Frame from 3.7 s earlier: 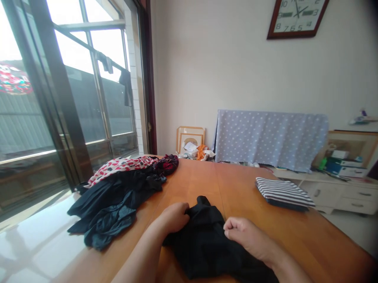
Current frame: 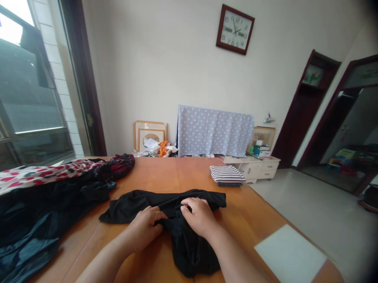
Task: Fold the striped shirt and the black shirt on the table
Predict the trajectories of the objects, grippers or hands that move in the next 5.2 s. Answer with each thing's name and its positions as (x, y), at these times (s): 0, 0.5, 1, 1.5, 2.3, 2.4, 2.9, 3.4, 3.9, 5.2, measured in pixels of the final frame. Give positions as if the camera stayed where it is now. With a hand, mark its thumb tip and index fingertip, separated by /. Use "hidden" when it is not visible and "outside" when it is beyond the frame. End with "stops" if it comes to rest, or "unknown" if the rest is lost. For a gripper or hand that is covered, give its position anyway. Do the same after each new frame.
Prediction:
black shirt: (177, 219) (171, 220) (168, 223) (169, 229) (168, 230) (168, 234) (167, 238) (165, 245) (178, 238) (164, 217)
left hand: (158, 228)/(169, 224) (150, 200)/(149, 211) (130, 209)/(124, 222) (133, 206)/(132, 202) (163, 207)/(163, 216) (163, 203)/(167, 219) (160, 221)/(168, 216) unknown
right hand: (184, 208)/(181, 206) (185, 207)/(188, 213) (191, 212)/(198, 220) (196, 201)/(196, 206) (197, 204)/(197, 199) (190, 216)/(189, 211) (197, 196)/(192, 198) (173, 231)/(167, 222) (204, 187)/(203, 189) (245, 170)/(240, 161)

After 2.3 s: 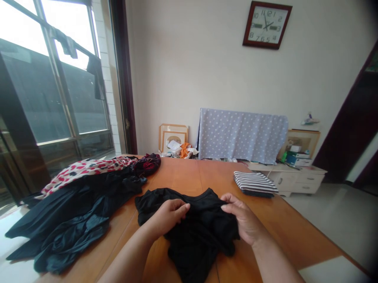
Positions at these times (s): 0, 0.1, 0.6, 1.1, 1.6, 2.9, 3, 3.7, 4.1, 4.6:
black shirt: (195, 228) (196, 232) (196, 235) (193, 241) (203, 237) (200, 213) (203, 212) outside (193, 236) (195, 219)
left hand: (191, 205)/(189, 214) (190, 202)/(193, 217) (189, 218)/(196, 214) unknown
right hand: (224, 208)/(223, 202) (218, 219)/(216, 213) (223, 199)/(218, 201) (200, 230)/(194, 220) (230, 191)/(229, 194) (288, 178)/(280, 168) (317, 178)/(306, 164) (259, 242)/(268, 259) (230, 176)/(228, 172) unknown

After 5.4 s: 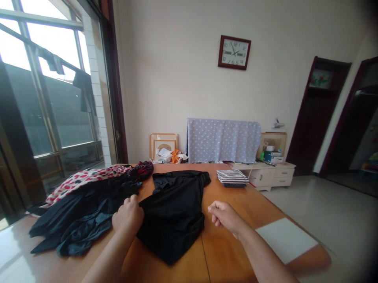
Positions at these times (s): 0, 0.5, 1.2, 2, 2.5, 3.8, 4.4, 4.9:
black shirt: (176, 211) (175, 202) (174, 198) (185, 206) (187, 211) stops
left hand: (140, 206)/(140, 201) (185, 235)/(184, 232) (164, 198)/(170, 201) (170, 213)/(175, 222) (172, 208)/(173, 213) (182, 232)/(182, 230) (157, 239)/(161, 227) (147, 234)/(148, 226)
right hand: (210, 210)/(212, 216) (208, 225)/(205, 226) (180, 219)/(186, 217) (237, 222)/(231, 212) (248, 236)/(244, 232) (219, 240)/(216, 220) (224, 241)/(219, 237) (222, 240)/(218, 236)

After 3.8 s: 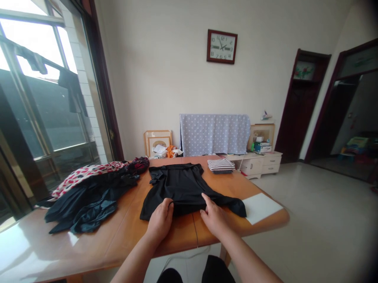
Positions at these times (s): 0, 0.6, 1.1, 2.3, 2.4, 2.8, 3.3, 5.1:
black shirt: (180, 189) (180, 189) (179, 191) (176, 198) (177, 199) (177, 197) (177, 202) (171, 133)
left hand: (174, 206)/(174, 206) (154, 213)/(157, 205) (145, 211)/(147, 205) (130, 210)/(128, 222) (131, 209)/(128, 221) (122, 210)/(119, 224) (133, 213)/(128, 223) unknown
right hand: (205, 211)/(202, 197) (207, 210)/(204, 208) (207, 210)/(204, 208) (222, 208)/(218, 204) (233, 205)/(229, 201) (238, 210)/(234, 207) (242, 197)/(241, 194) (210, 128)/(213, 128)

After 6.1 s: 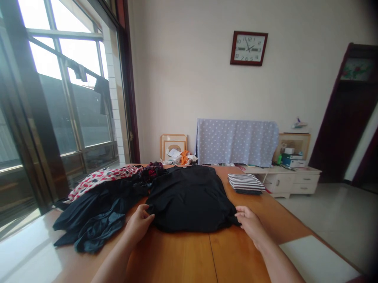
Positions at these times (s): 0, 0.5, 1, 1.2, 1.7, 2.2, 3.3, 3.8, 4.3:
black shirt: (190, 198) (193, 208) (193, 220) (193, 224) (192, 234) (193, 233) (190, 232) (191, 232) (191, 229)
left hand: (156, 214)/(150, 209) (134, 222)/(130, 215) (121, 249)/(120, 242) (114, 254)/(113, 246) (166, 281)/(168, 280) outside outside outside outside
right hand: (238, 217)/(236, 210) (261, 225)/(261, 219) (276, 245)/(275, 232) (281, 251)/(279, 236) (252, 271)/(245, 264) outside outside outside outside/(235, 273)

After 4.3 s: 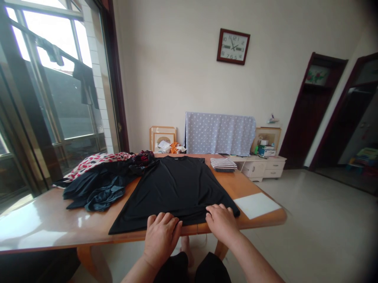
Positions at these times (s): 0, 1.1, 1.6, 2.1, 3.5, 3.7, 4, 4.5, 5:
left hand: (182, 223)/(181, 225) (167, 215)/(168, 218) (162, 210)/(163, 214) (155, 191)/(154, 187) unknown
right hand: (209, 213)/(207, 211) (219, 208)/(216, 209) (221, 207)/(220, 212) (209, 187)/(209, 189) unknown

